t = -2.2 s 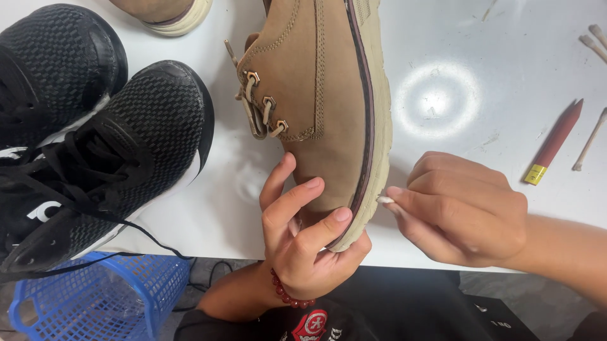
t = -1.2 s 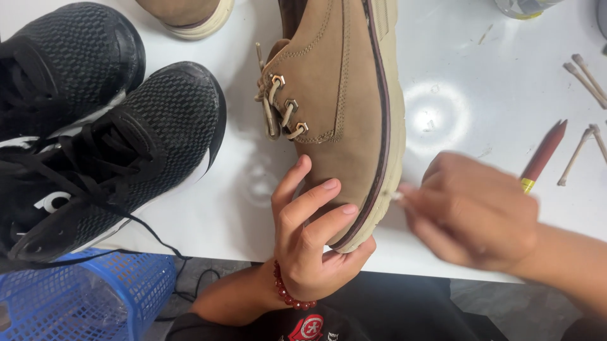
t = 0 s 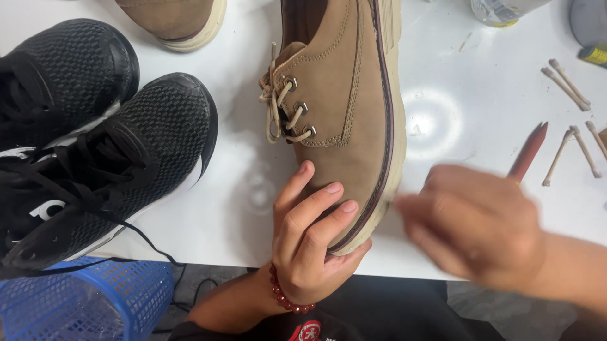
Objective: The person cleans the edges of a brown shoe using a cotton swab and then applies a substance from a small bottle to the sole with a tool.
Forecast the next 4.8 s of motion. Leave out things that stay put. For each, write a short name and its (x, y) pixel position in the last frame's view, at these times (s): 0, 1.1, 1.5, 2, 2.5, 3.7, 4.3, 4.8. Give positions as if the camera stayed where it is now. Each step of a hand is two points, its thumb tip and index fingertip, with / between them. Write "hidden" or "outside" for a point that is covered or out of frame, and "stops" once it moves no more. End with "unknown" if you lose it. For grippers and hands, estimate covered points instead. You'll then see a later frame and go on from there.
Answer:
brown lace-up shoe: (341, 109) (338, 106) (337, 105) (338, 103) (338, 106) (334, 108) (338, 124) (331, 111)
cotton swab: (393, 198) (374, 225) (375, 219) (384, 210) (380, 226) (575, 43) outside outside
left hand: (354, 213)/(348, 204) (362, 213)/(346, 201) (353, 211)/(344, 201) (356, 213)/(344, 205) (354, 215)/(344, 204) (347, 209)/(336, 200) (359, 232)/(342, 204) (356, 225)/(335, 194)
right hand: (405, 217)/(404, 205) (388, 233)/(395, 229) (389, 229)/(392, 227) (397, 216)/(399, 214) (394, 229)/(401, 228) (601, 43)/(575, 42) outside outside

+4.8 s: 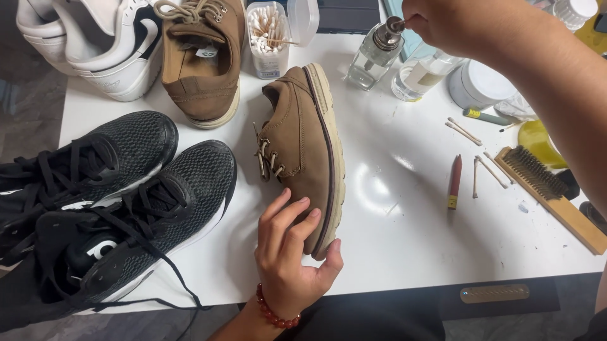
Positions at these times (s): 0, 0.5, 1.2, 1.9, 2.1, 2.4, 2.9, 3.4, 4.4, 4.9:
brown lace-up shoe: (302, 159) (299, 154) (296, 152) (295, 155) (295, 155) (294, 155) (292, 147) (297, 144) (305, 144) (304, 145)
cotton swab: (403, 22) (401, 15) (408, 18) (406, 25) (406, 27) (403, 27) (382, 103) (358, 188) (351, 215) (354, 205)
left hand: (333, 239)/(315, 213) (332, 234)/(312, 211) (329, 234)/(310, 210) (328, 235)/(309, 212) (328, 235)/(308, 212) (328, 234)/(308, 211) (327, 231)/(308, 207) (329, 221)/(312, 202) (328, 223)/(318, 199) (326, 220)/(317, 197)
right hand: (411, 24)/(409, 20) (410, 17)/(412, 8) (424, 25)/(428, 21) stops

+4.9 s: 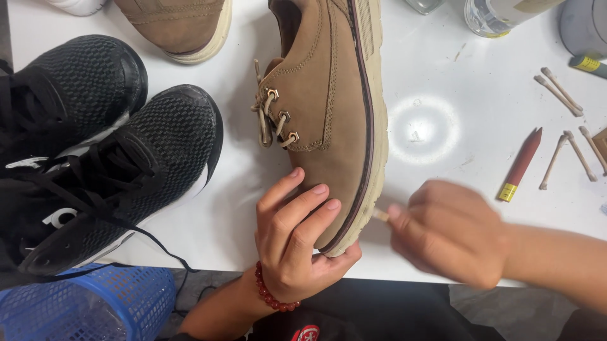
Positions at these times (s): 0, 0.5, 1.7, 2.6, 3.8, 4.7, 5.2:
brown lace-up shoe: (327, 116) (325, 116) (325, 111) (321, 111) (325, 117) (315, 118) (337, 121)
cotton swab: (380, 215) (391, 186) (368, 229) (379, 216) (389, 203) (358, 246) (420, 256)
left hand: (342, 218)/(331, 199) (342, 217)/(331, 201) (344, 219)/(336, 200) (338, 216)/(331, 199) (349, 221)/(344, 199) (345, 220)/(334, 201) (327, 222)/(337, 215)
right hand: (393, 206)/(394, 204) (397, 198)/(397, 191) (388, 221)/(387, 226) (393, 217)/(391, 219) (396, 220)/(398, 221) (374, 245)/(365, 250) (427, 251)/(433, 253)

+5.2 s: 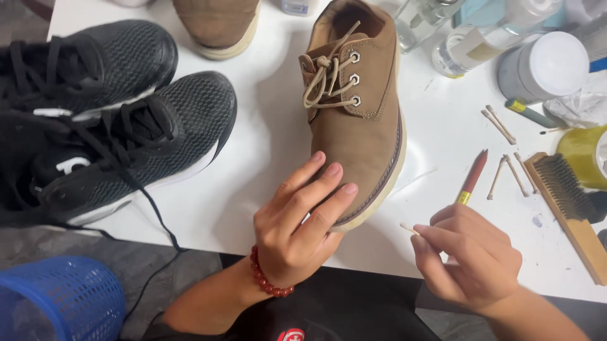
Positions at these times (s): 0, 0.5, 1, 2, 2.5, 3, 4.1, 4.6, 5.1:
brown lace-up shoe: (355, 109) (377, 117) (371, 116) (377, 115) (387, 128) (386, 124) (371, 107) (374, 107) (381, 109)
cotton swab: (411, 229) (395, 233) (375, 242) (378, 237) (403, 225) (408, 221) (379, 235) (386, 233) (398, 229)
left hand: (334, 198)/(350, 183) (367, 199)/(386, 193) (364, 202)/(385, 195) (364, 205)/(372, 194) (376, 213)/(368, 200) (371, 207)/(371, 197) (375, 197)/(392, 185) stops
right hand: (416, 227)/(423, 224) (398, 233)/(403, 231) (388, 242)/(393, 238) (392, 232)/(399, 229) (408, 236)/(412, 236) (401, 231)/(408, 226) (379, 236)/(387, 234) (378, 234)/(386, 232) (388, 235)/(400, 232)

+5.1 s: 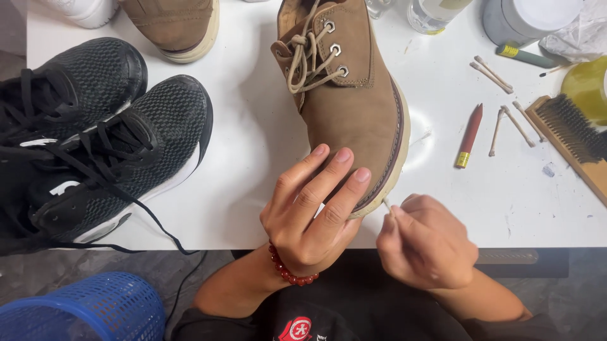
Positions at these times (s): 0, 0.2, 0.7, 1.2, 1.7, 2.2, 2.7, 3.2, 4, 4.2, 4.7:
brown lace-up shoe: (343, 93) (347, 95) (351, 107) (341, 114) (306, 104) (299, 101) (277, 121) (323, 194) (390, 186) (388, 178) (284, 130)
cotton swab: (389, 207) (392, 204) (426, 164) (428, 149) (412, 167) (396, 187) (379, 207) (380, 254) (446, 199) (449, 175) (505, 180)
left hand: (359, 177)/(363, 167) (359, 180)/(366, 169) (351, 190)/(357, 188) (325, 206)/(266, 153) (283, 198)/(246, 141) (218, 167)/(181, 67) (113, 109)/(160, 36) (168, 256)/(212, 216) (333, 249)/(338, 173) (342, 212)/(328, 134) (303, 174)/(261, 116)
right hand: (383, 214)/(389, 209) (384, 212)/(392, 207) (429, 176)/(425, 177) (435, 163)/(421, 166) (375, 68)/(372, 79) (425, 66)/(417, 86) (406, 199)/(407, 203) (400, 258)/(401, 255) (455, 211)/(446, 220) (463, 184)/(450, 194) (516, 184)/(505, 185)

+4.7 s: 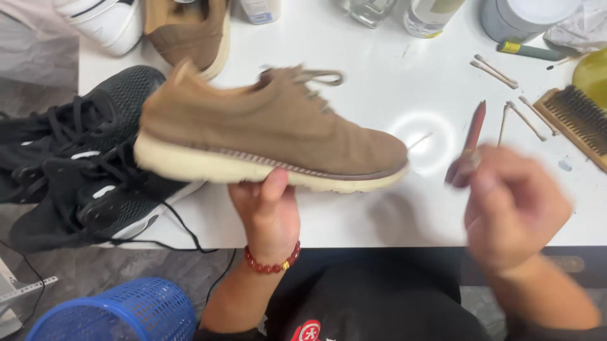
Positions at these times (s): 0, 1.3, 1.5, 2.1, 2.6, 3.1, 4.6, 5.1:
brown lace-up shoe: (266, 137) (266, 197) (266, 190) (271, 187) (350, 207) (351, 255) (374, 257) (374, 254)
cotton swab: (469, 164) (377, 199) (403, 171) (418, 206) (441, 66) (340, 100) (437, 180) (394, 199)
left hand: (284, 173)/(247, 128) (288, 234)/(261, 206) (277, 227)/(243, 194) (258, 229)/(258, 180) (283, 232)/(348, 208) (286, 196)/(319, 165) (363, 207)/(395, 200) (365, 204)/(397, 199)
right hand: (478, 166)/(471, 169) (390, 202)/(391, 203) (406, 187)/(406, 188) (436, 206)/(437, 206) (442, 87)/(433, 94) (358, 105)/(350, 115) (444, 189)/(436, 195) (430, 199)/(430, 200)

